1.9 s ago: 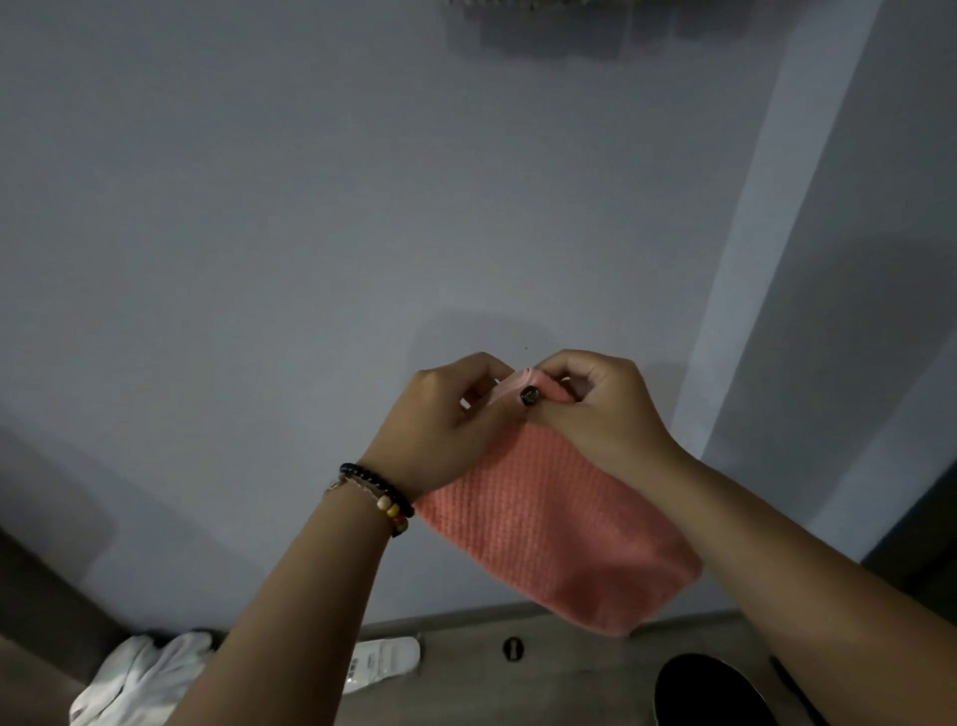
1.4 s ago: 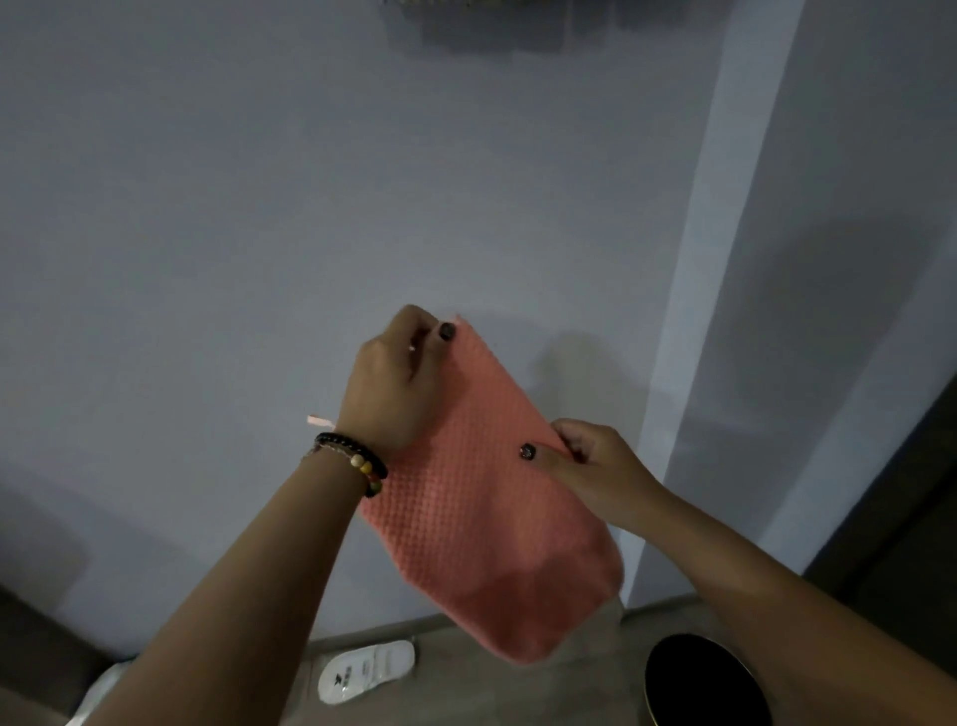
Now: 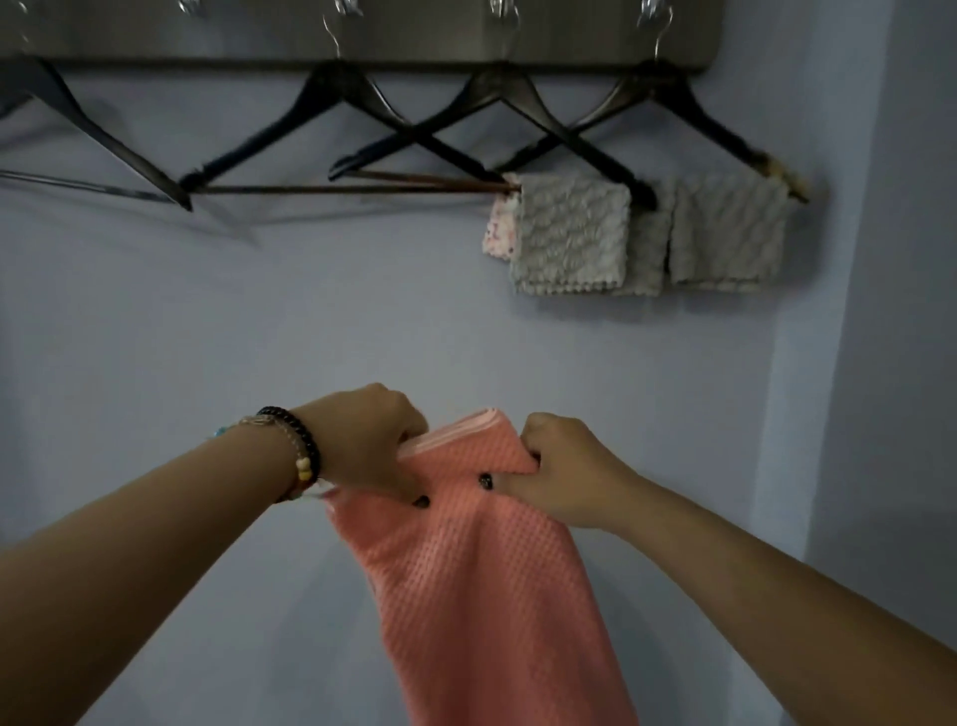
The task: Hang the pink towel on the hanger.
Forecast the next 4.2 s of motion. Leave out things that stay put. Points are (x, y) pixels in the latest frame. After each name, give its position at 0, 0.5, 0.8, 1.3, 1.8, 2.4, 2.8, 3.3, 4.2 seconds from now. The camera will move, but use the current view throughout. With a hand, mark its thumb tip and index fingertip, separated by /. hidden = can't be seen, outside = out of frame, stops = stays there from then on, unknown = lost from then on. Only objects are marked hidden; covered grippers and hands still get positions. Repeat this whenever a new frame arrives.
pink towel: (486, 584) (420, 412) (406, 339) (440, 200) (467, 233) (501, 226) (516, 227) (472, 224) (505, 231)
left hand: (435, 494)/(410, 458) (361, 266)/(355, 276) (360, 179)/(361, 165) (398, 122)/(412, 68) (420, 155)/(439, 105) (426, 197)/(429, 156) (453, 200)/(448, 138) (430, 135)/(419, 146) (425, 204)/(387, 171)
right hand: (485, 478)/(538, 483) (473, 319)/(472, 340) (460, 213)/(448, 227) (463, 133)/(465, 119) (482, 177)/(482, 125) (488, 137)/(540, 41) (477, 116)/(509, 17) (443, 127)/(466, 163) (471, 146)/(510, 180)

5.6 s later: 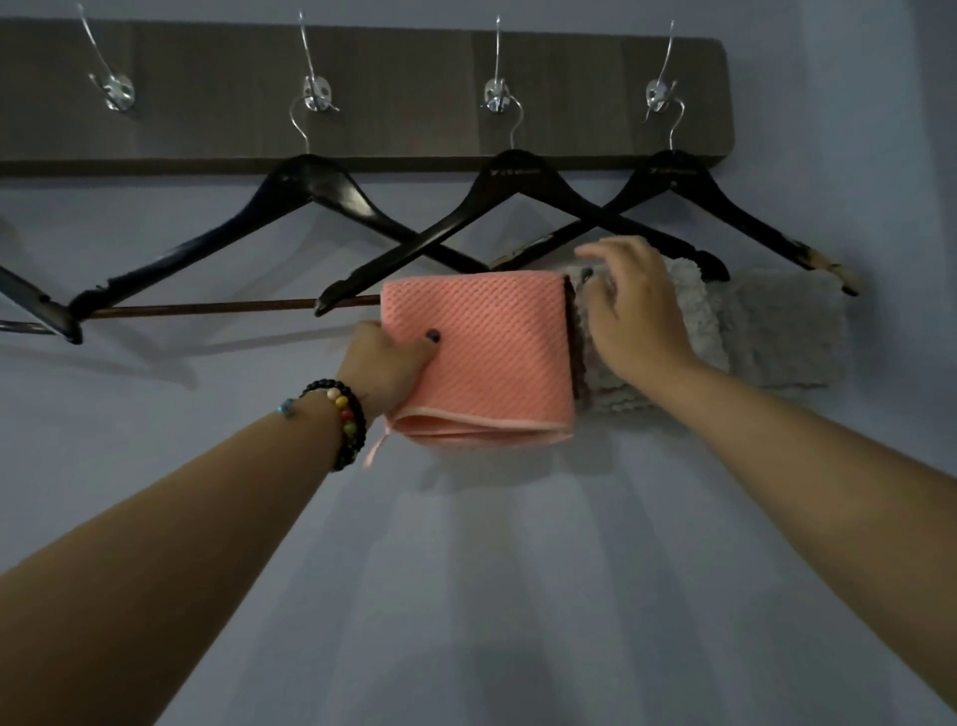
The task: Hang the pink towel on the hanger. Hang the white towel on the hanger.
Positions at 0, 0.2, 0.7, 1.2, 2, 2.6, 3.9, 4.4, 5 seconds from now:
pink towel: (481, 353) (480, 361) (467, 358) (477, 375) (477, 375) hidden hidden hidden hidden
left hand: (430, 329)/(404, 333) (414, 339)/(407, 331) (405, 346)/(388, 346) (320, 485)/(295, 424) outside unknown
right hand: (594, 274)/(583, 248) (590, 304)/(583, 263) (557, 308)/(551, 270) (436, 494)/(440, 425) outside unknown

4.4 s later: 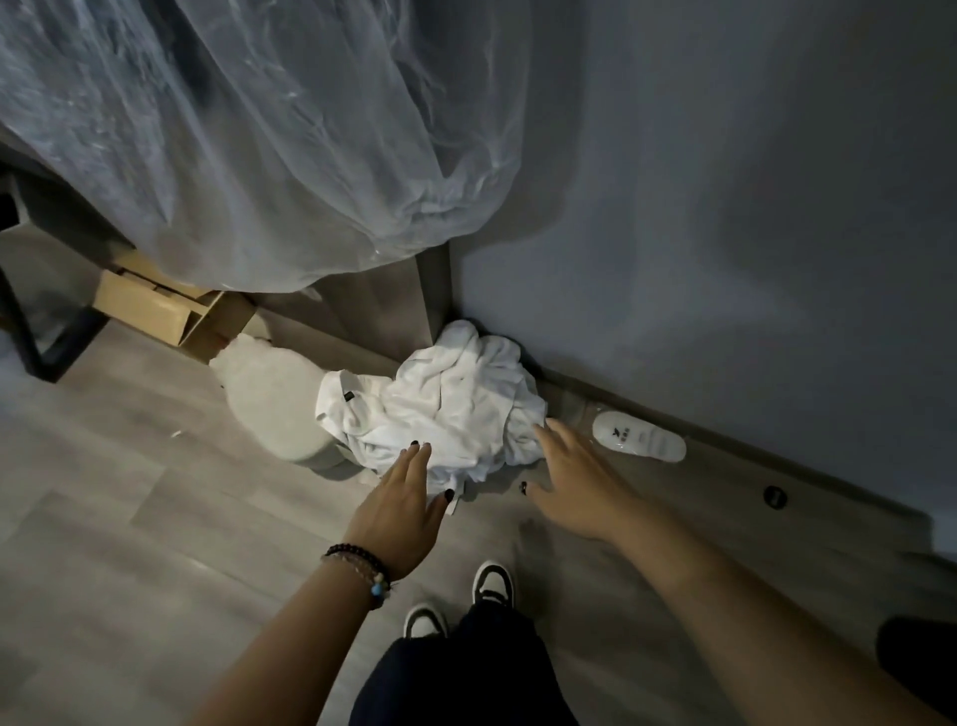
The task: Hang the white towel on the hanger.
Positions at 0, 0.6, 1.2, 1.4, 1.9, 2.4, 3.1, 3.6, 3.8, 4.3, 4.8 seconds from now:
white towel: (452, 404) (452, 404) (457, 396) (453, 399) (451, 380) (523, 336) (500, 403) (499, 398) (513, 416) (571, 472) (596, 484)
left hand: (446, 486)/(424, 437) (437, 445)/(422, 416) (426, 419)/(421, 418) (435, 375)/(432, 375) (450, 248)/(454, 251) (491, 275)/(459, 272) (656, 104)/(587, 102) (418, 192)/(373, 179) (456, 220)/(430, 239) (600, 60)/(595, 161) unknown
right hand: (522, 477)/(532, 414) (477, 442)/(490, 408) (511, 434)/(521, 401) (497, 409)/(507, 366) (472, 277)/(464, 276) outside (705, 158)/(666, 93) (625, 173)/(659, 184) (636, 228)/(668, 239) (691, 432)/(789, 476) (818, 415)/(930, 514)

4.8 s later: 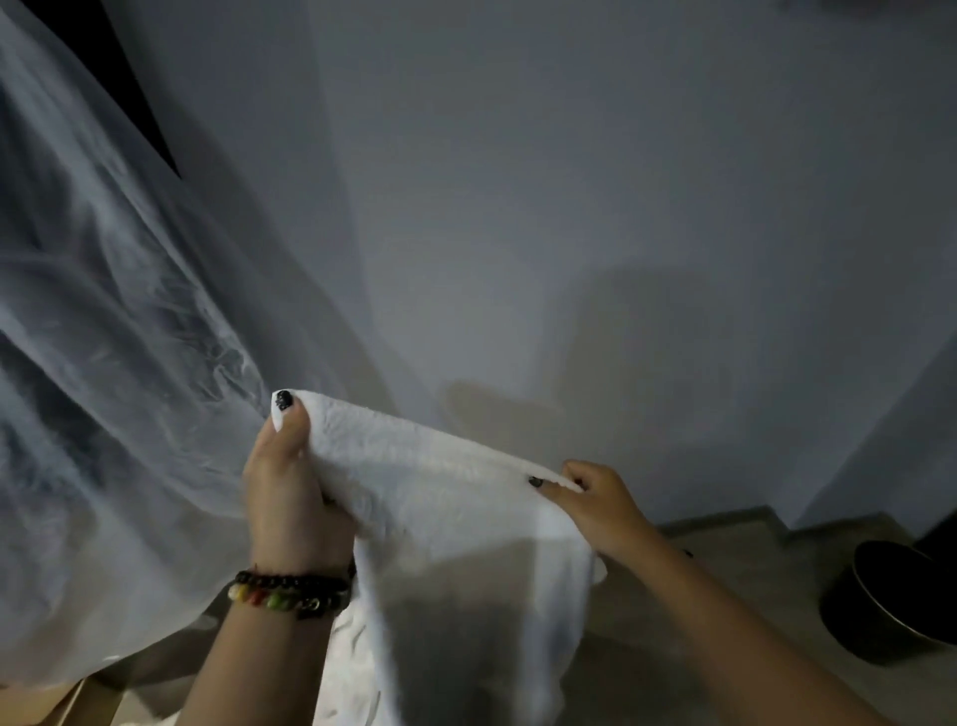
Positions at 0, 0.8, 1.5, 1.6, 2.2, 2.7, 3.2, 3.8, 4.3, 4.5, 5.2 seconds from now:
white towel: (464, 569) (824, 506) (795, 499) (808, 491) (814, 516) (822, 533) (742, 515) (806, 514) (727, 506) (728, 513) (813, 499)
left hand: (304, 383)/(321, 400) (668, 364)/(684, 406) (658, 308)/(692, 350) (692, 326)/(720, 330) (758, 363)/(756, 406) (708, 350)/(741, 402) (569, 327)/(614, 373) (696, 333)/(709, 378) (584, 323)/(627, 360) (582, 322)/(629, 357) (661, 313)/(695, 350)
right hand: (529, 480)/(580, 494) (765, 358)/(782, 388) (782, 348)/(843, 383) (768, 316)/(836, 359) (765, 334)/(817, 390) (771, 352)/(839, 412) (747, 388)/(800, 424) (739, 303)/(807, 359) (733, 433)/(744, 475) (726, 409)/(770, 441) (730, 332)/(751, 366)

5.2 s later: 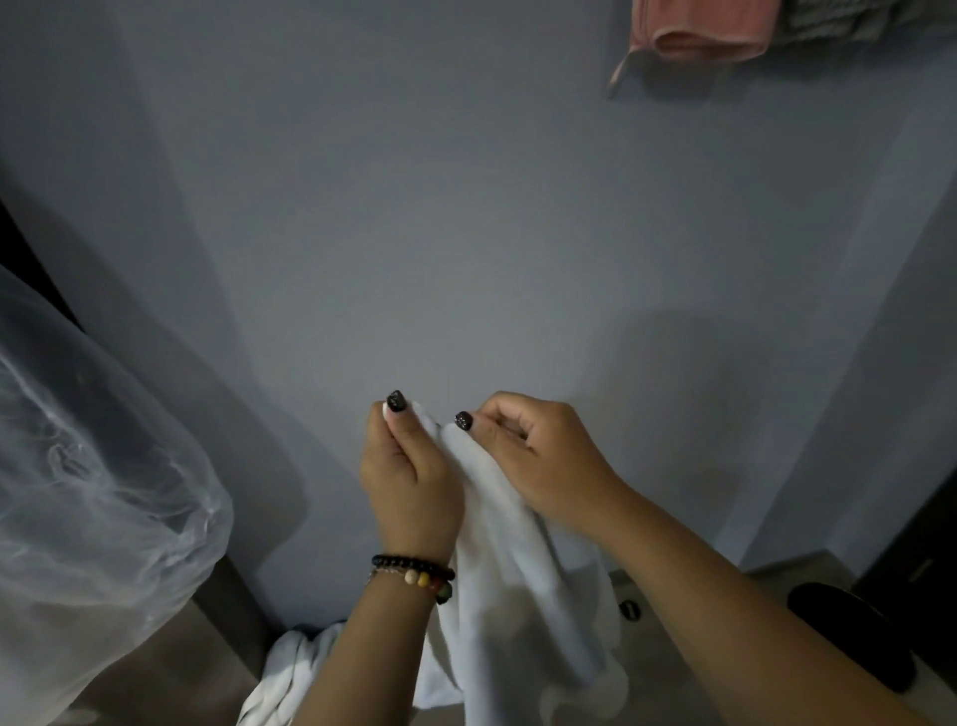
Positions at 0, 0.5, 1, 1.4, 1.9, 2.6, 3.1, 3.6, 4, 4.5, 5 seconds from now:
white towel: (520, 591) (493, 570) (529, 605) (568, 632) (586, 625) (540, 604) (561, 623) (559, 637) (549, 676) (571, 678) (528, 641)
left hand: (390, 403)/(422, 439) (320, 423)/(369, 439) (379, 446)/(426, 486) (405, 427)/(458, 466) (490, 406)/(514, 452) (377, 393)/(427, 423) (424, 408)/(451, 466) (390, 413)/(445, 435) (450, 446)/(501, 489) (433, 433)/(466, 488) (386, 437)/(418, 480)
right hand: (462, 418)/(485, 451) (530, 419)/(570, 459) (479, 451)/(550, 471) (564, 471)/(620, 498) (545, 447)/(598, 483) (514, 420)/(574, 452) (480, 475)/(527, 484) (597, 468)/(636, 507) (516, 418)/(517, 451) (497, 547)/(535, 534) (586, 516)/(589, 499)

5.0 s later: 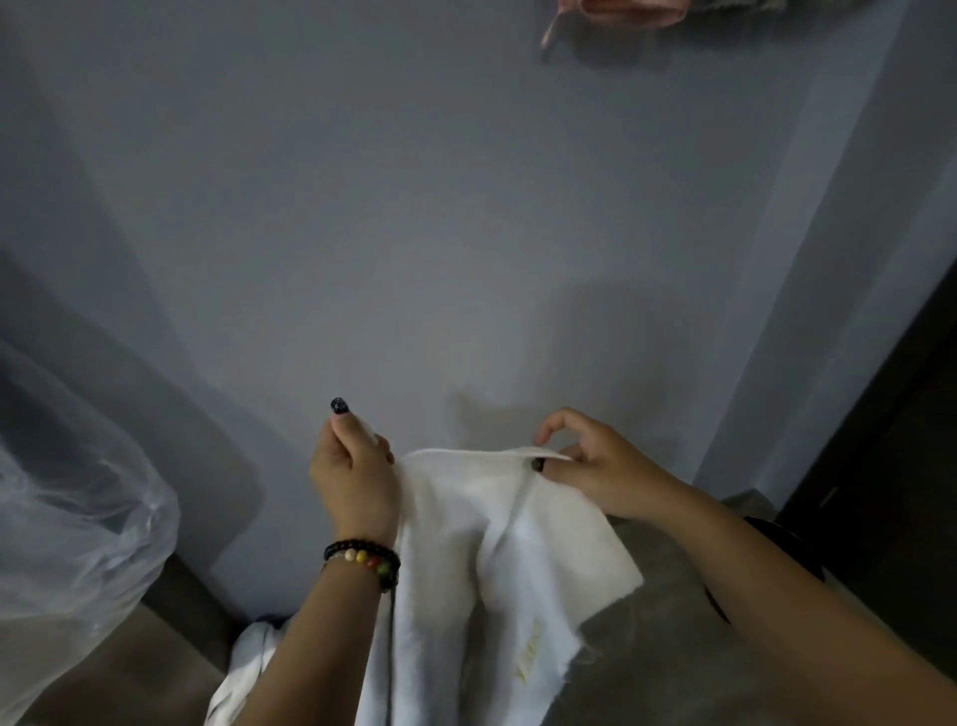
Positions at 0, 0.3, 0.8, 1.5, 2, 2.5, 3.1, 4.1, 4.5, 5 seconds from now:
white towel: (486, 584) (458, 566) (491, 567) (496, 608) (451, 611) (432, 602) (415, 595) (415, 536) (430, 443) (449, 439)
left hand: (334, 406)/(371, 447) (331, 404)/(340, 458) (405, 453)/(404, 442) (478, 479)/(469, 435) (471, 491)/(462, 460) (407, 478)/(418, 480) (397, 473)/(356, 486) (425, 499)/(413, 490) (383, 472)/(368, 517) (382, 426)/(379, 413)
right hand: (535, 466)/(537, 450) (526, 441)/(506, 432) (530, 430)/(513, 416) (548, 487)/(538, 449) (481, 455)/(473, 458) (419, 472)/(428, 483) (417, 466)/(410, 461) (393, 311)/(402, 316) (459, 199)/(468, 209) (406, 204)/(419, 210)

